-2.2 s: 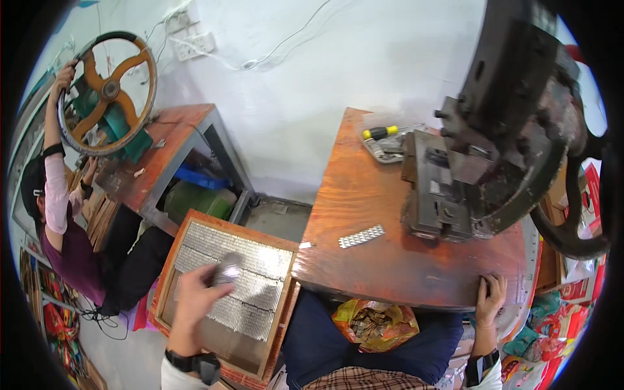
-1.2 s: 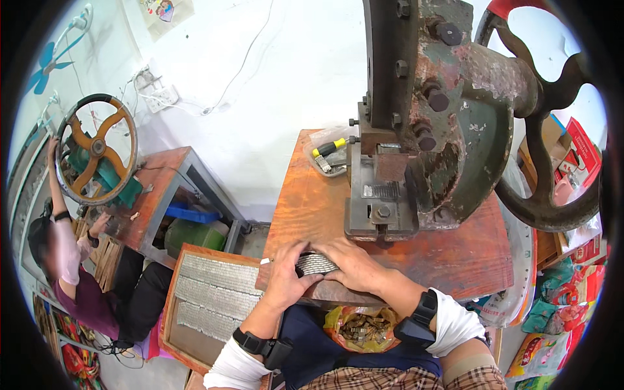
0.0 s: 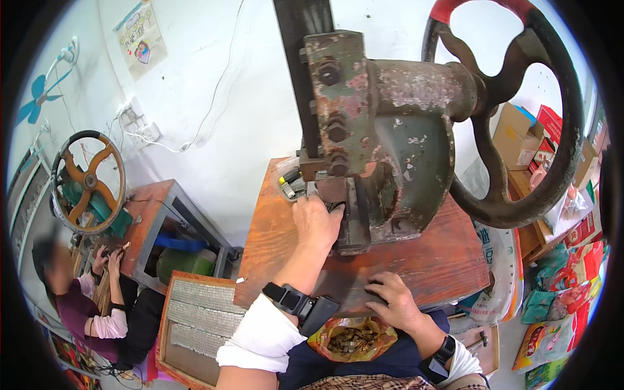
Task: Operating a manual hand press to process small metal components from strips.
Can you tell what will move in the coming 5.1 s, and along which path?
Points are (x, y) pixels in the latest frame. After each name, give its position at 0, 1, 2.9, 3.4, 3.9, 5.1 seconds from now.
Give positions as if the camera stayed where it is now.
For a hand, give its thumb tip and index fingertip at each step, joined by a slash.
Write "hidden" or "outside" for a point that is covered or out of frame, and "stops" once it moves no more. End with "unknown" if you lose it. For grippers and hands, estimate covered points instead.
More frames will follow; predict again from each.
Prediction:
bundle of silver metal strips: (331, 207) (339, 211) (342, 212) (342, 208) (311, 204) (342, 281)
left hand: (339, 207)/(319, 200) (323, 213)/(326, 193) (322, 210)/(323, 190) (345, 219)/(338, 195) (324, 214)/(309, 199) (345, 291)/(331, 268)
right hand: (370, 305)/(369, 287) (331, 224)/(353, 202) unknown

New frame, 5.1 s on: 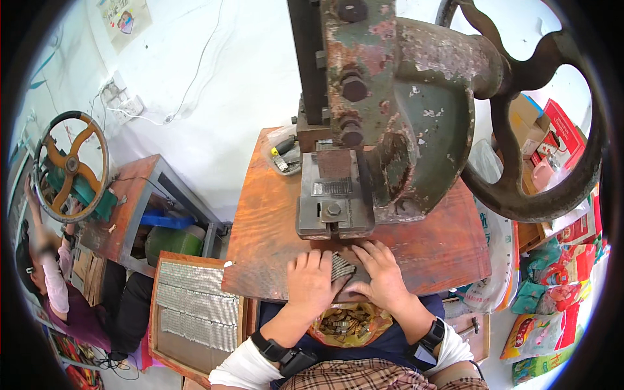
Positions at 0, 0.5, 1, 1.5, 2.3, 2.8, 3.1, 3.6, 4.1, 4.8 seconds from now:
bundle of silver metal strips: (338, 266) (321, 265) (322, 265) (323, 266) (327, 264) (338, 261) (294, 286) (335, 327) (311, 331) hidden
left hand: (341, 277)/(326, 252) (325, 280)/(304, 244) (325, 282)/(303, 245) (327, 282)/(306, 247) (325, 279)/(313, 255) (338, 269)/(325, 248) (286, 269)/(300, 269) (327, 321)/(324, 319) (170, 323)/(161, 321) (178, 324)/(169, 315)
right hand: (344, 290)/(354, 247) (332, 290)/(332, 254) (330, 297)/(331, 260) (338, 302)/(340, 264) (338, 300)/(340, 262) (346, 289)/(355, 250) (357, 282)/(367, 251) (353, 280)/(358, 259) (378, 278)/(378, 265) (394, 268)/(392, 257)

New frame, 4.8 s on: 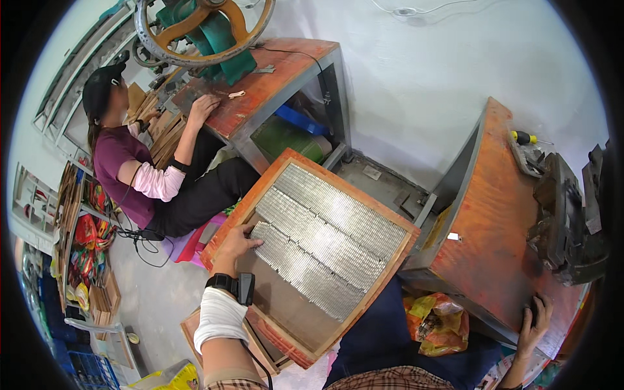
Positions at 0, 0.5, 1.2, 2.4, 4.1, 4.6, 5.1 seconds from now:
bundle of silver metal strips: (259, 234) (257, 230) (266, 221) (560, 222) (555, 216) (566, 228) (558, 199)
left hand: (262, 242)/(254, 226) (256, 242)/(250, 224) (269, 234)/(266, 223) (547, 202)/(554, 182) (547, 206)/(549, 187) (568, 233)/(563, 205) (559, 218)/(554, 192)
right hand: (530, 312)/(535, 301) (531, 312)/(536, 300) (515, 309)/(527, 299) (561, 248)/(575, 238) unknown

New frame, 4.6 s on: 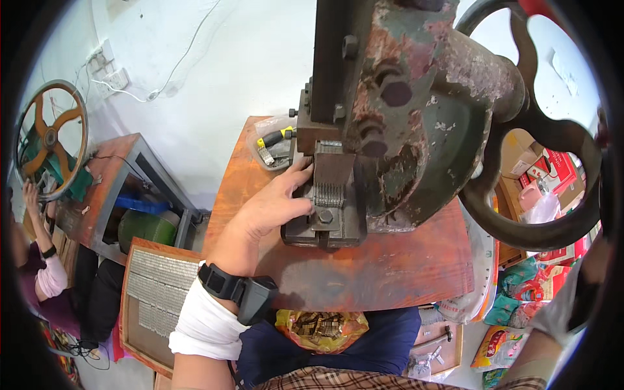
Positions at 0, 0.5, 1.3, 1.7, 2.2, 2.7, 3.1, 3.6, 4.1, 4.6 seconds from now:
bundle of silver metal strips: (329, 192) (306, 173) (279, 262) (255, 310) hidden hidden hidden hidden hidden hidden
bundle of silver metal strips: hidden hidden hidden hidden (145, 316) (142, 316) (143, 317) (135, 312) (301, 194) (317, 191)
left hand: (318, 199)/(319, 172) (316, 189)/(299, 169) (286, 271)/(264, 256) (230, 285)/(265, 298) (178, 311)/(175, 309) (146, 319)/(140, 316) (149, 326)/(140, 314) (144, 318)/(136, 312) (299, 209)/(280, 195) (296, 179)/(298, 161)

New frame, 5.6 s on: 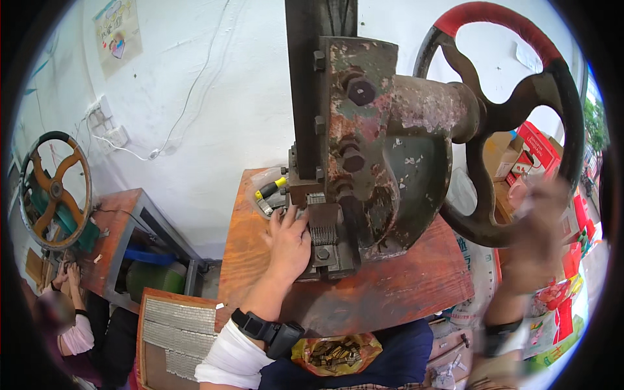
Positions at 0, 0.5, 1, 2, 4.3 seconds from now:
press handwheel with red grip: (495, 117) (505, 118) (513, 118) (509, 115) (501, 120)
bundle of silver metal strips: (323, 233) (335, 230) (336, 231) (334, 231) (296, 224)
left hand: (306, 229)/(308, 209) (317, 229)/(316, 210) (319, 234)/(319, 208) (317, 230)/(318, 206) (305, 231)/(289, 217)

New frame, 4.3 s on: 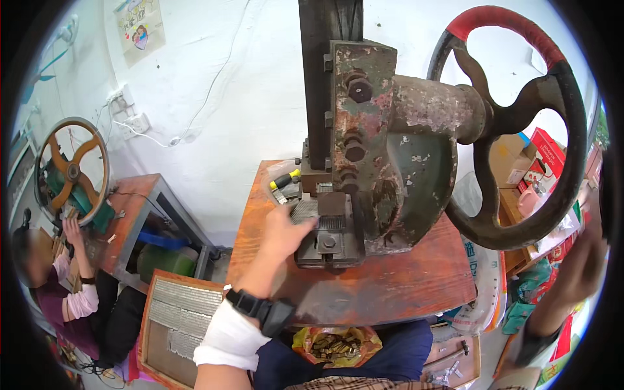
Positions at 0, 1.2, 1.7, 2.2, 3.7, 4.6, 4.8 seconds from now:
bundle of silver metal strips: (304, 212) (288, 329) hidden hidden hidden hidden hidden
bundle of silver metal strips: hidden hidden (184, 333) (178, 332) (179, 331) (335, 222) (340, 220)
left hand: (313, 220)/(299, 206) (266, 308)/(298, 319) (220, 333)/(215, 329) (181, 335)/(173, 332) (181, 336)/(173, 332) (339, 210)/(320, 205) (326, 213)/(331, 201)
right hand: (558, 266)/(560, 252) (415, 288)/(416, 284) (418, 291)/(418, 287) (430, 284)/(428, 281) (432, 286)/(431, 283) unknown

